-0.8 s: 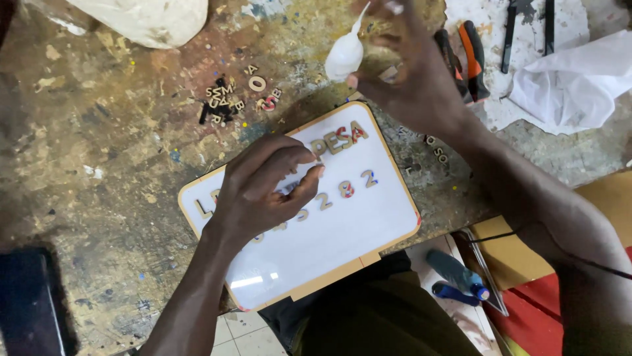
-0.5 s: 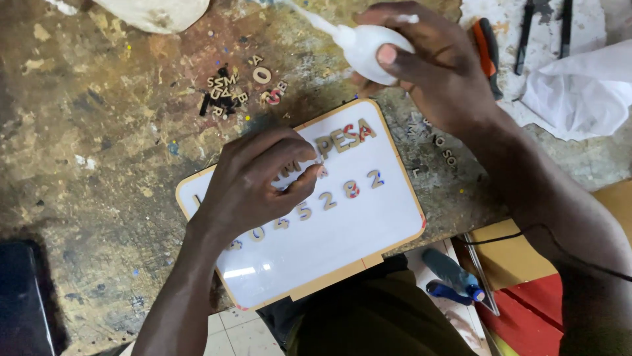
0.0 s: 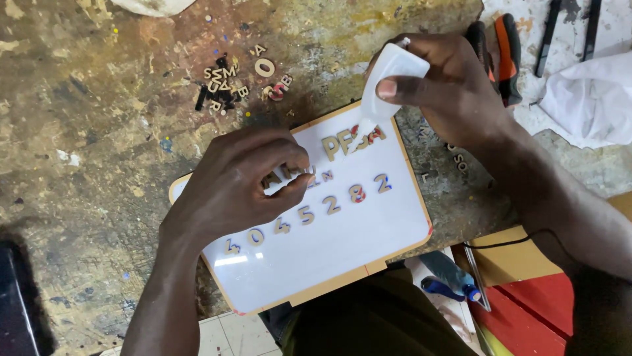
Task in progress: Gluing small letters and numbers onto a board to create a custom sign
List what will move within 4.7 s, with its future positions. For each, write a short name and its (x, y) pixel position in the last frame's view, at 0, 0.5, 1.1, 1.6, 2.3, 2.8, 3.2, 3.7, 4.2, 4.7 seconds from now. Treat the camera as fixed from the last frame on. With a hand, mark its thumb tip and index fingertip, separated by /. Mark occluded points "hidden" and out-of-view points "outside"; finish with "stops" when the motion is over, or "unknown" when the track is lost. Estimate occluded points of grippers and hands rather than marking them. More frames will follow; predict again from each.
white plastic glue bottle: (391, 83) (385, 90) (384, 90) (384, 88) (384, 89) (383, 95) (384, 93) (388, 84) (408, 35) (380, 47)
left hand: (305, 173)/(300, 171) (308, 174)/(299, 172) (306, 172)/(303, 169) (306, 170)/(302, 169) (306, 171)/(302, 167) (305, 171)/(303, 168) (307, 173)/(304, 167) (307, 172)/(304, 169) (308, 177)/(302, 174) (318, 181)/(313, 175)
right hand: (380, 88)/(379, 89) (366, 97)/(375, 99) (364, 97)/(375, 98) (363, 96)/(371, 97) (363, 97)/(372, 95) (362, 104)/(374, 103) (363, 103)/(375, 102) (366, 92)/(382, 95) (390, 61)/(407, 15) (375, 68)/(392, 6)

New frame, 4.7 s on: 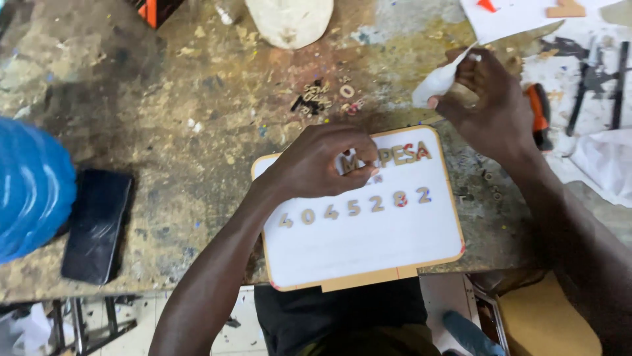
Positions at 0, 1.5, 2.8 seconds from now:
tiny cut-out letter: (376, 164) (390, 156) (386, 170)
left hand: (372, 171)/(370, 165) (384, 161)/(377, 152) (370, 160)/(376, 152)
right hand: (429, 102)/(448, 60) (400, 157)/(390, 146) (389, 169)/(394, 165)

